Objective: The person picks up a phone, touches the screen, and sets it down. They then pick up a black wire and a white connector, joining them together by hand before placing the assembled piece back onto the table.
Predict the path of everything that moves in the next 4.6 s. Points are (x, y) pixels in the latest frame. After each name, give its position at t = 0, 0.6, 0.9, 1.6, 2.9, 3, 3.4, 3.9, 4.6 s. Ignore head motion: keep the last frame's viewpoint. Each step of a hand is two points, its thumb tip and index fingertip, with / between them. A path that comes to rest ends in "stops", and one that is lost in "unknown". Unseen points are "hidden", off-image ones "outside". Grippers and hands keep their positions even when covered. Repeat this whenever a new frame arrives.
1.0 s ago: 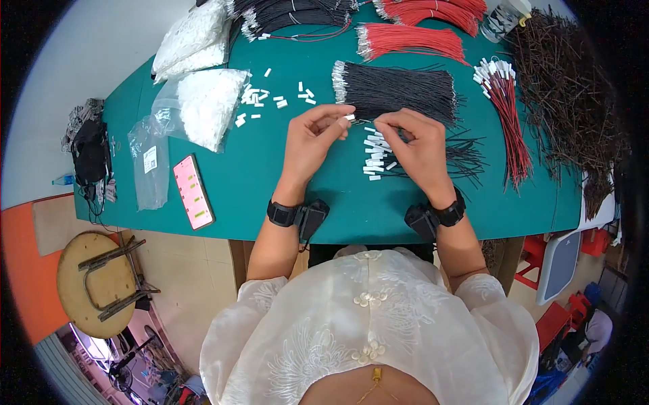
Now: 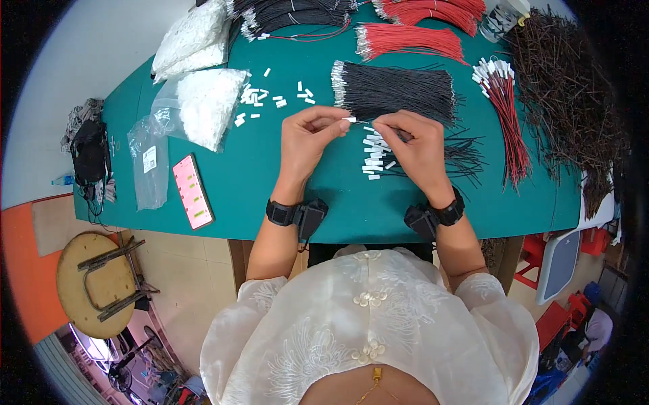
small white connector: (351, 119) (358, 125) (363, 129) (388, 123) hidden hidden hidden hidden hidden
small white connector: (310, 101) (310, 101) (310, 101) (306, 103) (344, 123) (344, 124) (345, 125) (355, 122) (358, 124)
left hand: (346, 122)/(345, 111) (352, 128)/(351, 118) (355, 131)/(357, 124) (310, 105)/(308, 97) (353, 125)/(354, 120) stops
right hand: (378, 126)/(379, 120) (375, 129)/(376, 124) (374, 132)/(374, 127) (391, 112)/(391, 106) (374, 131)/(373, 122) (376, 128)/(376, 122) stops

